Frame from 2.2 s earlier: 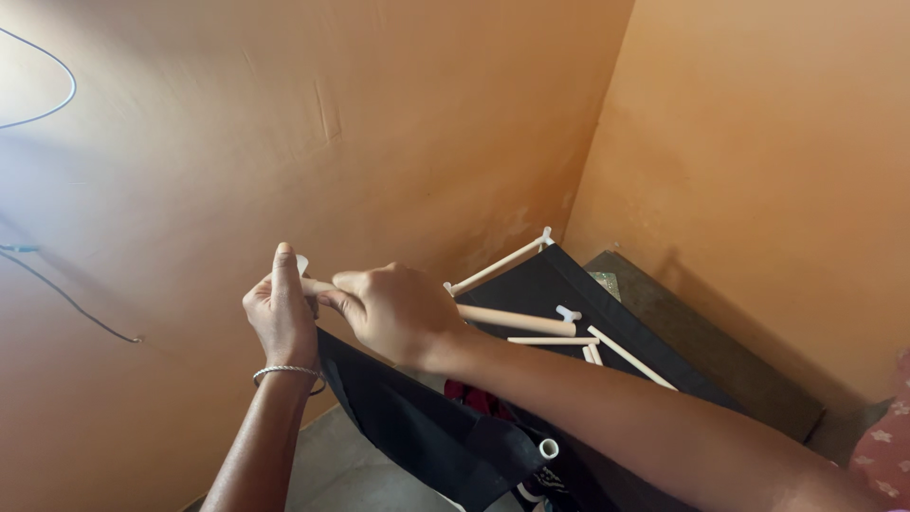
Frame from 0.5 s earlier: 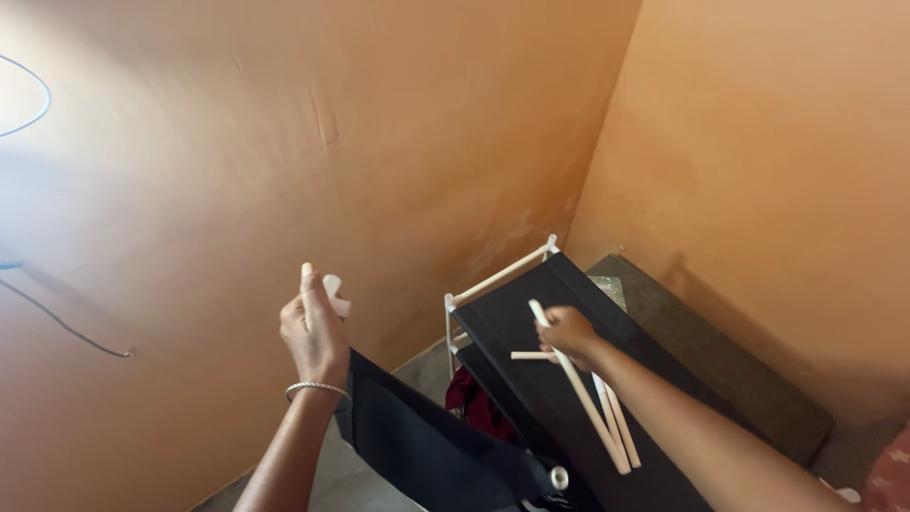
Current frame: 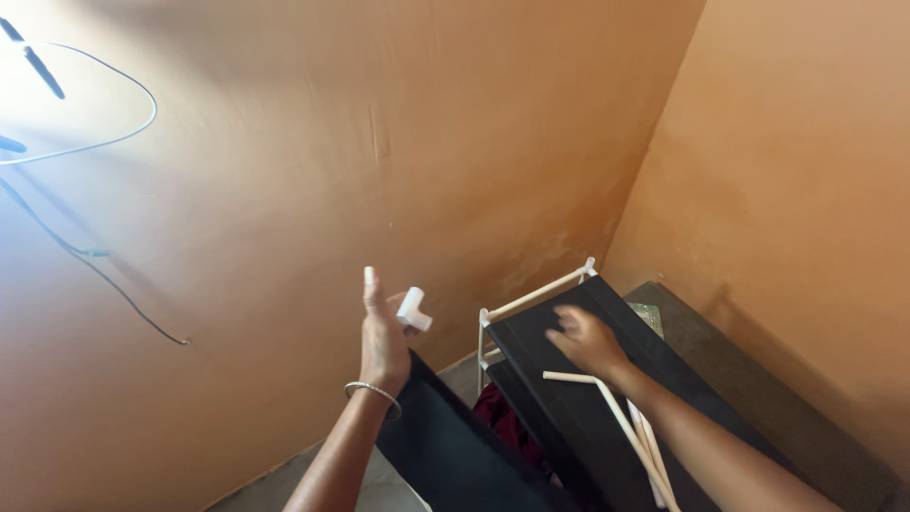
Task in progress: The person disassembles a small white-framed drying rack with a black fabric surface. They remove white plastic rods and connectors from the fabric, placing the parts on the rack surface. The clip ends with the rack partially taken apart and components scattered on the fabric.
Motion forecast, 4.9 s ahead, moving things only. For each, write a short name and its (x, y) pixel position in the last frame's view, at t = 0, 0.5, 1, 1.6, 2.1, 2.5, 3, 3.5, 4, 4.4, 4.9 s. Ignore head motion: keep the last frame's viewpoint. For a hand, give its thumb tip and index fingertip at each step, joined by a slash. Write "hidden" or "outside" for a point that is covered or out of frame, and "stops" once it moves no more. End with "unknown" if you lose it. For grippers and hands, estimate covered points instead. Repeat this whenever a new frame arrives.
black fabric shelf panel: (448, 448) (474, 440) (503, 430) (433, 438) (399, 436) (401, 432) (439, 437) (507, 444) (492, 438) (476, 401) (449, 334)
white plastic corner connector: (412, 310) (425, 316) (452, 279) (456, 275) (435, 275) (450, 281) (557, 287) (617, 318) (610, 373) (600, 391) (584, 421)
long white plastic rod: hidden hidden hidden hidden hidden hidden (470, 280) (511, 276) (472, 282) (386, 246) (280, 200)
long white plastic rod: (610, 488) (633, 479) (677, 468) hidden hidden hidden hidden (686, 508) (651, 406) (630, 344) (550, 145)
left hand: (366, 279)/(419, 296) (379, 272)/(435, 321) (426, 288)/(442, 309) (432, 279)/(424, 302) (401, 286)/(389, 309) (415, 281)/(407, 303) (459, 278)/(451, 297) (499, 277)/(490, 305) (460, 284)/(455, 320) (377, 254)/(390, 275) (280, 219)/(300, 249)
right hand: (547, 333)/(557, 307) (423, 334)/(408, 303) (448, 294)/(445, 258) (448, 272)/(468, 265) (411, 278)/(439, 288) (432, 293)/(441, 278) (541, 259)/(551, 295) (591, 308)/(594, 307) (603, 382)/(608, 375) (585, 426)/(563, 414) (546, 338)/(528, 337)

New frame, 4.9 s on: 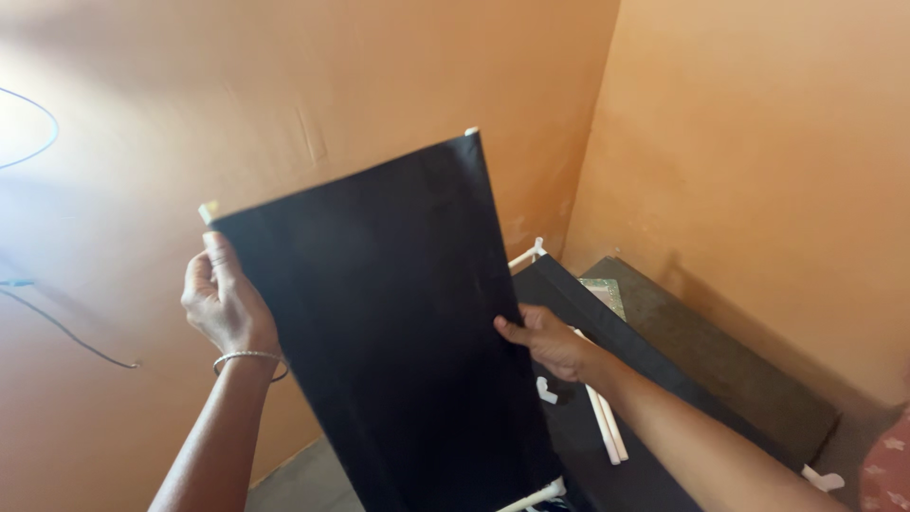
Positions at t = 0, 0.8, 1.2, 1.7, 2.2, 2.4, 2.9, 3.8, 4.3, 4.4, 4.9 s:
black fabric shelf panel: (398, 327) (398, 377) (325, 393) (335, 386) (363, 410) (364, 399) (380, 379) (244, 407) (243, 386) (250, 383) (265, 409)
short white rod with corner connector: (523, 502) (512, 434) (508, 411) (425, 314) (473, 338) (475, 335) (501, 329) (444, 337) (440, 332) (443, 330) (445, 369)
white plastic corner connector: (555, 489) (580, 445) (589, 429) (567, 413) (535, 390) (550, 421) (535, 356) (477, 395) (463, 385) (467, 377) (484, 472)
left hand: (210, 233)/(238, 261) (293, 325)/(264, 290) (259, 371)/(266, 365) (236, 398)/(249, 402) (292, 331)/(292, 341) (337, 288)/(345, 290) (358, 301)/(355, 289) (386, 292)/(361, 298) (387, 289)/(364, 295) (388, 290)/(365, 295) (380, 289)/(364, 296)
right hand: (495, 320)/(482, 322) (477, 296)/(477, 295) (444, 321)/(444, 320) (400, 374)/(376, 319) (383, 300)/(379, 297) (378, 281)/(377, 269) (366, 262)/(409, 265) (375, 286)/(405, 297) (380, 284)/(410, 296) (379, 286)/(404, 289) (355, 289)/(402, 309)

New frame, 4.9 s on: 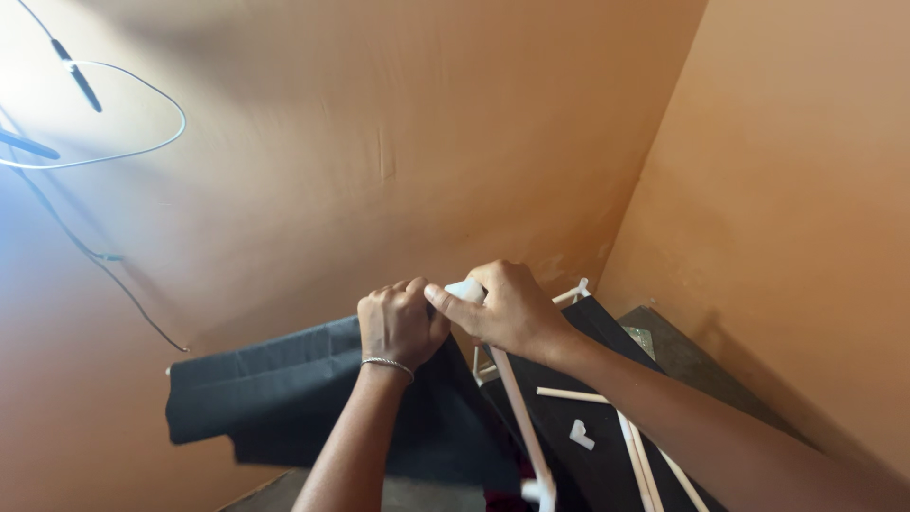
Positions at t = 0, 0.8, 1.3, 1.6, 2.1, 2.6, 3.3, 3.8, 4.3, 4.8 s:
black fabric shelf panel: (320, 398) (318, 392) (302, 449) (361, 410) (383, 425) (409, 396) (442, 405) (454, 375) (516, 316) (484, 326)
long white plastic rod: hidden hidden (300, 322) (385, 315) (437, 306) (461, 294) (446, 298) hidden hidden hidden
long white plastic rod: hidden hidden hidden (524, 463) (558, 465) hidden hidden hidden hidden hidden
short white rod with corner connector: (509, 384) (507, 385) (548, 381) (547, 369) (548, 369) (546, 357) (556, 360) (592, 344) (665, 304) (662, 327)
white plastic corner connector: (542, 492) (529, 448) (560, 467) (581, 479) (591, 469) (589, 434) (617, 436) (635, 440) (661, 421) (642, 437)
left hand: (442, 298)/(425, 303) (435, 317)/(419, 316) (312, 313)/(293, 343) (387, 319)/(375, 326) (441, 318)/(418, 324) (463, 307)/(454, 292) (454, 312)/(427, 318) (438, 325)/(413, 317) (309, 354)/(289, 345) (206, 306)/(217, 302)
right hand: (433, 294)/(469, 320) (434, 306)/(468, 318) (530, 227)/(526, 274) (485, 251)/(501, 291) (474, 261)/(494, 301) (453, 256)/(482, 285) (441, 313)/(459, 288) (483, 266)/(491, 264) (622, 183)/(625, 195) (638, 206)/(654, 215)

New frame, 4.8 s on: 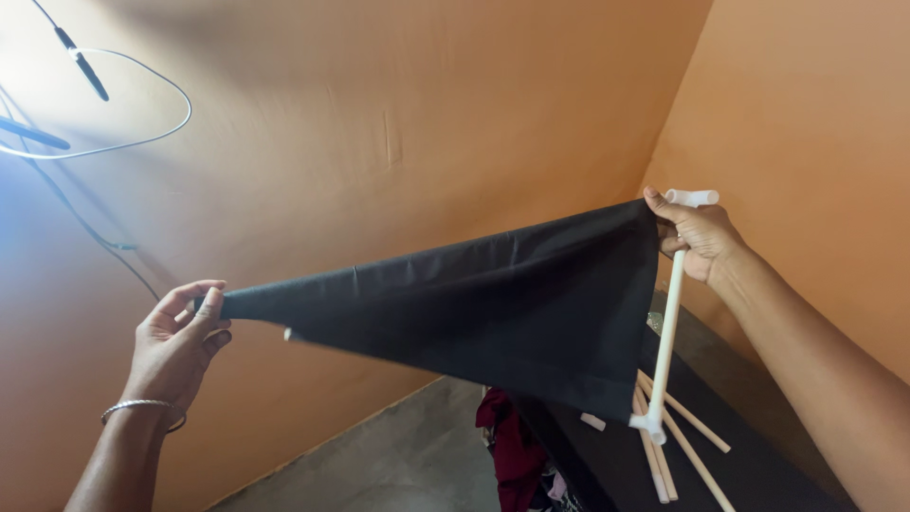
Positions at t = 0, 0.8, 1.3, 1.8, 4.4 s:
black fabric shelf panel: (491, 313) (489, 346) (578, 320) (763, 240) (817, 258)
long white plastic rod: hidden (236, 299) (254, 321) (313, 327) (568, 396)
short white rod with corner connector: (671, 313) (693, 341) (793, 312) outside outside
white plastic corner connector: (650, 424) (678, 453) (790, 433) (884, 400) (896, 480)
left hand: (214, 294)/(224, 290) (219, 290)/(228, 298) (148, 334)/(159, 330) (111, 403)/(132, 400) outside
right hand: (648, 190)/(664, 199) (659, 235)/(670, 237) (749, 212)/(747, 197) outside outside

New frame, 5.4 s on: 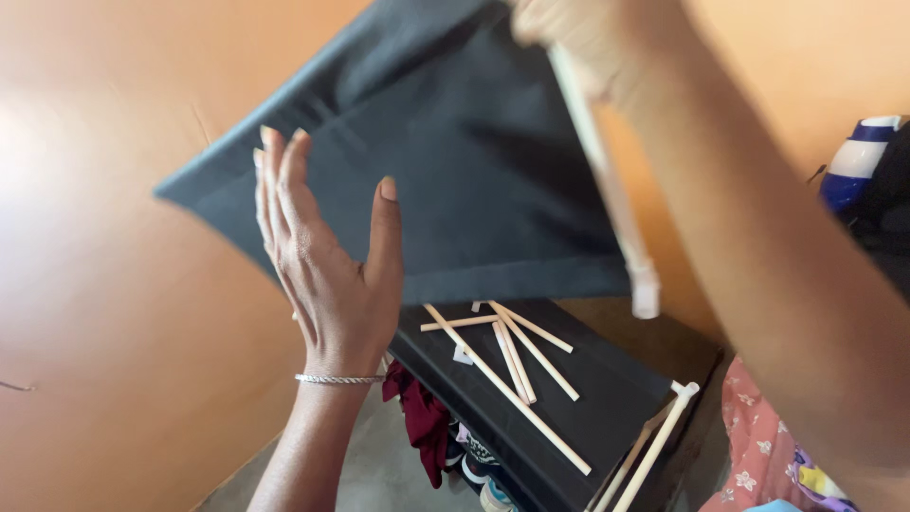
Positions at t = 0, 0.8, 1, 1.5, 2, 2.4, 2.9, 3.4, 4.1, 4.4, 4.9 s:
black fabric shelf panel: (427, 164) (402, 411) (420, 451) (377, 482) (373, 490) (341, 492) (288, 493) (327, 498) (376, 472) stops
long white plastic rod: hidden hidden hidden hidden hidden hidden hidden (293, 416) (306, 398) (335, 403) (362, 415)
short white rod with corner connector: (591, 142) (456, 343) (417, 355) (413, 316) (409, 302) (386, 258) (443, 283) (448, 282) (494, 303) (492, 315) (531, 371)
white plastic corner connector: (644, 290) (546, 445) (475, 493) (354, 447) (314, 394) (289, 357) (273, 328) (240, 326) (197, 324) (306, 324) (275, 321)
left hand: (384, 186)/(295, 133) (340, 317)/(303, 289) (376, 335)/(359, 350) (396, 442)/(370, 411) (336, 387)/(319, 380) (310, 351)/(296, 344) (252, 299)/(270, 293) (185, 280)/(217, 298) (157, 288)/(193, 308) (288, 275)/(309, 301) (259, 291)/(279, 304)
right hand: outside (323, 274)/(323, 252) (325, 262)/(322, 249) (419, 186)/(428, 179) (467, 207)/(510, 188) (295, 340)/(322, 327) (294, 321)/(329, 332) (305, 314)/(329, 297) (458, 233)/(447, 233) (461, 246)/(456, 247) (489, 317)/(489, 312)

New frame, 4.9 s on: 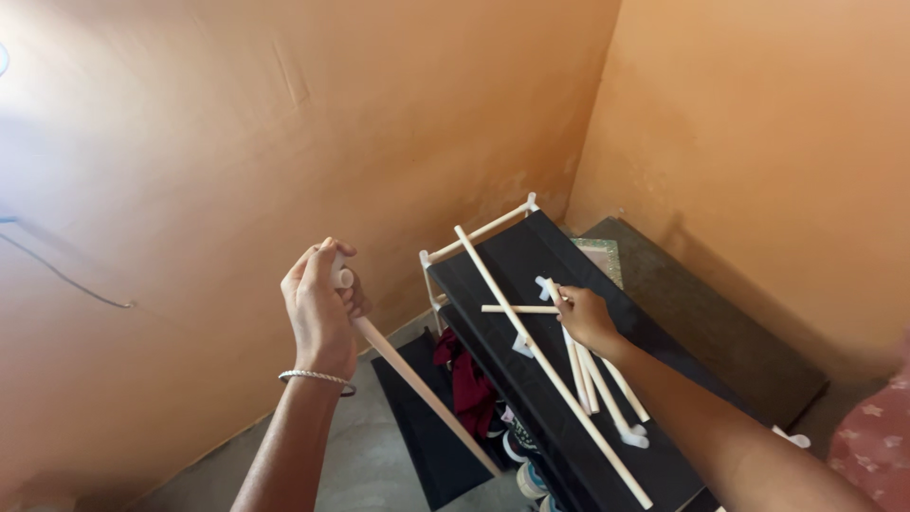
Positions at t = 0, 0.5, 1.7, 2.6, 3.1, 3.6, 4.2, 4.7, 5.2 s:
long white plastic rod: (417, 384) (421, 352) (626, 288) (574, 301) (621, 319) (602, 278) (568, 301) stops
short white rod with corner connector: (590, 363) (584, 366) (584, 366) (584, 366) (584, 366) (584, 366) (584, 366) (587, 369) (564, 341)
white plastic corner connector: (343, 274) (307, 212) (317, 220) (455, 251) (496, 244) (493, 246) (541, 283) (537, 284) (547, 320)
left hand: (330, 241)/(348, 257) (281, 177)/(312, 198) (312, 224)/(322, 211) (453, 217)/(466, 223) (497, 196)/(497, 219) (485, 227)/(494, 241) (535, 278)/(521, 276) (522, 285)/(519, 284) (515, 294)/(505, 296)
right hand: (555, 299)/(555, 293) (394, 293)/(380, 313) (408, 269)/(420, 275) (485, 220)/(467, 229) (516, 229)/(508, 241) (575, 277)/(575, 276) (569, 317)/(566, 297) (573, 365)/(586, 356) (559, 333)/(564, 341)

